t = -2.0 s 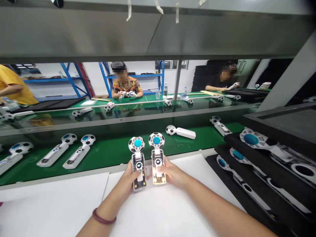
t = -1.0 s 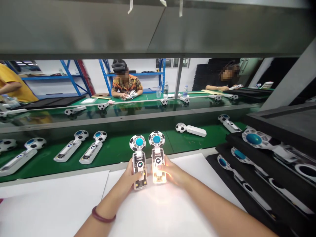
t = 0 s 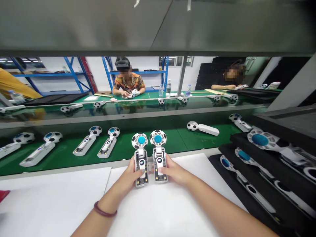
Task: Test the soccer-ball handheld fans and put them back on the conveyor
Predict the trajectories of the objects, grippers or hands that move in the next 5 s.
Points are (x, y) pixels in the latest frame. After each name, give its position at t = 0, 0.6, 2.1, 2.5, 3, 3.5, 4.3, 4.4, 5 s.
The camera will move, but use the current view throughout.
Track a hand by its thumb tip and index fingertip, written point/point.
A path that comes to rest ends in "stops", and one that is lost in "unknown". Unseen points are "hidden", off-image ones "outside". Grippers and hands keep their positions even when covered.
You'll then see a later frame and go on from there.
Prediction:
soccer-ball handheld fan: (141, 160) (141, 160) (133, 122) (164, 130) stops
soccer-ball handheld fan: (159, 157) (160, 156) (234, 107) (187, 122) (201, 125) stops
soccer-ball handheld fan: (109, 142) (109, 142) (109, 142) (109, 142) (145, 138) (147, 138) (162, 159) (159, 157) (156, 156)
soccer-ball handheld fan: (88, 141) (88, 141) (88, 141) (88, 141) (124, 135) (125, 131) (139, 165) (140, 163) (140, 163)
left hand: (147, 168)/(142, 156) (147, 168)/(142, 155) (142, 118)/(137, 113) (151, 126)/(146, 123) (127, 137)/(125, 139) (131, 128)/(133, 135) (147, 159)/(139, 145) (147, 163)/(142, 150) (147, 168)/(142, 154)
right hand: (158, 169)/(157, 156) (158, 169)/(156, 156) (195, 113)/(191, 111) (178, 128)/(186, 119) (145, 143)/(148, 134) (143, 140)/(152, 128) (166, 155)/(159, 144) (158, 159)/(155, 149) (155, 162)/(153, 153)

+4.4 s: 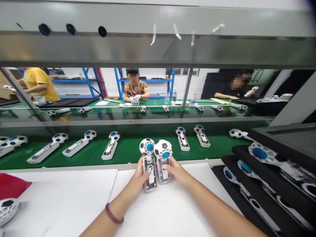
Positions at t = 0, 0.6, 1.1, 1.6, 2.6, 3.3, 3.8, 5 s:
left hand: (152, 167)/(147, 155) (152, 172)/(147, 159) (151, 170)/(147, 158) (151, 170)/(147, 158) (151, 172)/(146, 158) (152, 174)/(147, 158) (152, 174)/(147, 158) unknown
right hand: (163, 164)/(159, 155) (159, 167)/(158, 159) (159, 167)/(158, 159) (160, 167)/(159, 159) (160, 170)/(158, 160) (160, 174)/(158, 159) (160, 174)/(159, 159) unknown

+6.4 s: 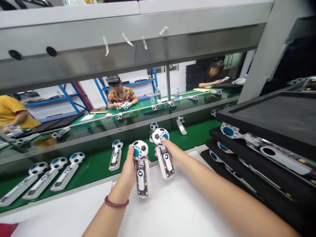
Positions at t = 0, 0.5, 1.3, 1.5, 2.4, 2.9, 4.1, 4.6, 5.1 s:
soccer-ball handheld fan: (163, 153) (158, 162) (156, 163) (157, 163) (155, 164) (156, 164) (152, 161) (173, 132) (184, 117)
soccer-ball handheld fan: (141, 168) (144, 177) (142, 175) (143, 174) (141, 174) (142, 174) (124, 170) (132, 152) (139, 140)
left hand: (133, 146)/(144, 153) (145, 172)/(142, 165) (148, 178)/(142, 165) (148, 179)/(142, 165) (148, 181)/(142, 165) (149, 183)/(142, 165) (141, 181)/(127, 158) unknown
right hand: (160, 138)/(157, 142) (156, 165)/(157, 159) (157, 173)/(157, 161) (158, 173)/(157, 161) (158, 178)/(156, 160) (157, 177)/(156, 160) (159, 175)/(157, 159) unknown

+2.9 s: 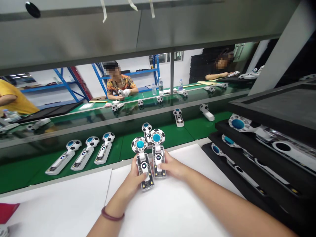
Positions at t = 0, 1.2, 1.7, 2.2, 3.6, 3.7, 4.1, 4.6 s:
soccer-ball handheld fan: (159, 153) (162, 147) (179, 123) (192, 105) (165, 110) stops
soccer-ball handheld fan: (143, 163) (127, 156) (135, 140) (141, 128) (157, 119) stops
soccer-ball handheld fan: (147, 132) (147, 132) (147, 132) (147, 132) (158, 154) (154, 153) stops
soccer-ball handheld fan: (105, 148) (105, 148) (105, 148) (105, 148) (137, 157) (137, 159) (138, 161) (139, 162)
left hand: (149, 172)/(142, 155) (141, 170)/(127, 147) unknown

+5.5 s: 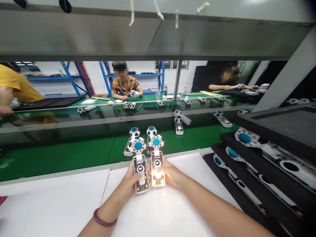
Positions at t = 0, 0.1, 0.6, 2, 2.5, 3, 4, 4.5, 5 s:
soccer-ball handheld fan: (157, 161) (158, 161) (156, 160) hidden (194, 126) (211, 131) stops
soccer-ball handheld fan: (140, 165) (140, 165) (139, 166) hidden (139, 139) (156, 136) stops
soccer-ball handheld fan: (151, 135) (151, 135) (151, 135) (151, 135) (151, 135) (186, 132) (160, 158) (156, 164) (156, 166)
soccer-ball handheld fan: (131, 141) (131, 141) (131, 141) (131, 141) (131, 141) (166, 136) (135, 174) (136, 176) (137, 177)

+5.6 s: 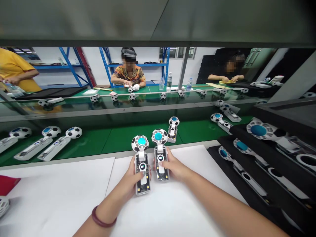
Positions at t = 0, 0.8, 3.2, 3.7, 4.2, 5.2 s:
soccer-ball handheld fan: (161, 155) (160, 156) (176, 124) (174, 120) stops
soccer-ball handheld fan: (142, 165) (143, 165) (150, 116) stops
soccer-ball handheld fan: (61, 144) (61, 144) (61, 144) (61, 144) (61, 144) (161, 137)
soccer-ball handheld fan: (39, 143) (39, 143) (39, 143) (104, 129) (125, 124) (159, 136)
left hand: (148, 171)/(143, 156) (151, 174)/(144, 157) (104, 126)/(99, 125) (111, 137)/(101, 137) (122, 137)/(117, 139) (141, 141)/(127, 128)
right hand: (158, 164)/(159, 149) (158, 167)/(158, 149) (173, 124)/(174, 123) (172, 124)/(173, 120) (170, 121)/(173, 111) (158, 128)/(156, 124)

